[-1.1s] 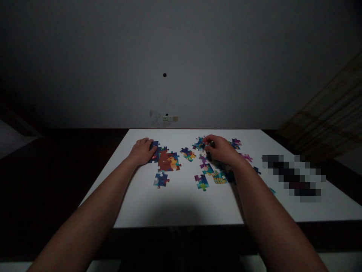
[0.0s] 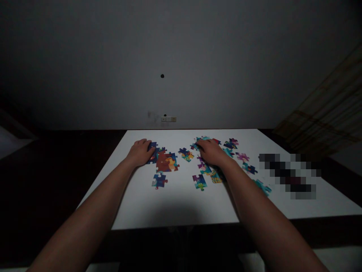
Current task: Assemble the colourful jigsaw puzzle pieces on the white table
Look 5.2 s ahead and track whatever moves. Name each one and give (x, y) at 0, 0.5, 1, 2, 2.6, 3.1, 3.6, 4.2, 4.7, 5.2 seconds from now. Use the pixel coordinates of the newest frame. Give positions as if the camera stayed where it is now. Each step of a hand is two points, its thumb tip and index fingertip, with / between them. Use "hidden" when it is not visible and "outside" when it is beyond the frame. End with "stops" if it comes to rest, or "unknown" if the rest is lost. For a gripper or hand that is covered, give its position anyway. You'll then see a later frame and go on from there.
navy and turquoise jigsaw piece: hidden (203, 145) (206, 138) (200, 141) (207, 143) (209, 141) (208, 142) (200, 144) hidden hidden
right hand: (202, 150)/(195, 144) (202, 150)/(198, 143) (208, 136)/(208, 132) (207, 141)/(202, 140) (211, 140)/(210, 133) (209, 142)/(206, 140) (208, 143)/(206, 139) (206, 142)/(200, 141) (229, 130)/(223, 128) (210, 148)/(212, 146)

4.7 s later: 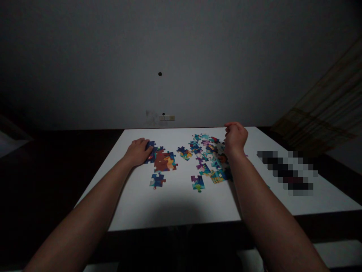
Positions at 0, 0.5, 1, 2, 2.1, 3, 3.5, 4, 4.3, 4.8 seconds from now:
light blue jigsaw piece: hidden hidden hidden hidden hidden hidden (215, 163) (205, 162) (193, 148) (174, 151)
left hand: (152, 147)/(149, 141) (152, 146)/(149, 141) (152, 146)/(150, 141) (149, 145)/(148, 142) (149, 145)/(148, 142) (149, 145)/(148, 142) (149, 145)/(148, 142) (149, 145)/(148, 142) (149, 146)/(148, 142) (165, 148)/(165, 144)
right hand: (228, 128)/(222, 125) (209, 146)/(211, 144) (210, 130)/(211, 131) (214, 135)/(208, 129) (219, 133)/(211, 129) (208, 145)/(202, 144) (221, 170)/(216, 161) (209, 163)/(201, 155) (194, 148)/(189, 144) (177, 153)/(180, 149)

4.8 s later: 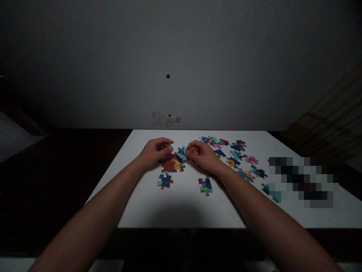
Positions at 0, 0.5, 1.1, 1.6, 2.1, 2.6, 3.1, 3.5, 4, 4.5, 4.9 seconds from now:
light blue jigsaw piece: (182, 153) (161, 162) (157, 168) (151, 167) (155, 154) (147, 144) (138, 168) (140, 182) (140, 180) (143, 181) (144, 181)
left hand: (173, 149)/(173, 145) (160, 158)/(163, 155) (160, 164)/(160, 163) (157, 162)/(161, 160) (155, 148)/(155, 148) (145, 138)/(146, 139) (138, 164)/(139, 165) (141, 182)/(138, 171) (143, 188)/(143, 181) (143, 189)/(144, 185) (144, 187)/(142, 185)
right hand: (185, 154)/(187, 151) (184, 158)/(183, 158) (185, 162)/(182, 161) (185, 162)/(182, 161) (179, 172)/(172, 166) (181, 164)/(177, 164) (214, 131)/(210, 132) (253, 158)/(238, 148) (242, 159)/(232, 152) (276, 183)/(269, 179) (294, 187)/(289, 185)

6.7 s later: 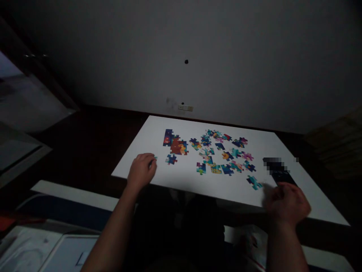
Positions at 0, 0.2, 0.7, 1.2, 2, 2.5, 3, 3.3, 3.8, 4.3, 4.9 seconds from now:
right hand: (281, 185)/(281, 185) (279, 186)/(279, 185) (277, 182)/(274, 182) (271, 179)/(269, 181) (265, 180)/(259, 179) (263, 179)/(257, 179) (261, 179)/(256, 178) (258, 176)/(257, 185) (260, 176)/(265, 188) (257, 176)/(268, 195) (263, 177)/(260, 190)

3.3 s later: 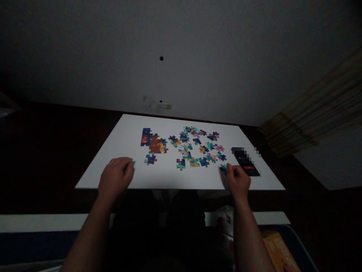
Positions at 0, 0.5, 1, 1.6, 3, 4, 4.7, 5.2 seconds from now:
teal patterned jigsaw piece: hidden hidden hidden hidden hidden (184, 136) (149, 156) (143, 157)
right hand: (228, 165)/(227, 173) (229, 165)/(234, 174) (227, 164)/(235, 179) (231, 165)/(230, 176) (185, 152)/(186, 147) (182, 139)/(180, 133) (156, 152)/(143, 146) (153, 160)/(146, 156)

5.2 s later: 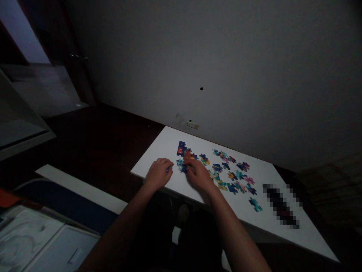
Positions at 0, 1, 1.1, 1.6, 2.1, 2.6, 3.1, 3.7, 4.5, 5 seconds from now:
teal patterned jigsaw piece: (181, 163) (179, 159) (180, 159) (181, 158) (176, 155) (180, 158) (182, 160) (188, 167) stops
dark blue jigsaw piece with red tab: (183, 169) (183, 169) (183, 169) (183, 169) (183, 169) (183, 169) (183, 169) (193, 175) (191, 175) (192, 179)
left hand: (170, 169)/(174, 166) (181, 163)/(181, 156) (181, 163)/(182, 153) (181, 163)/(184, 152) (179, 156)/(179, 154) (179, 159)/(180, 154) (180, 158)/(181, 156) (186, 164)/(189, 163) (188, 179)/(191, 172) (189, 179)/(191, 170)
right hand: (189, 169)/(184, 163) (188, 179)/(186, 175) (188, 178)/(186, 174) (188, 178)/(186, 174) (188, 179)/(186, 175) (188, 178)/(186, 175) (188, 179)/(186, 170) (195, 179)/(193, 174) (195, 179)/(192, 173) (197, 180)/(193, 176)

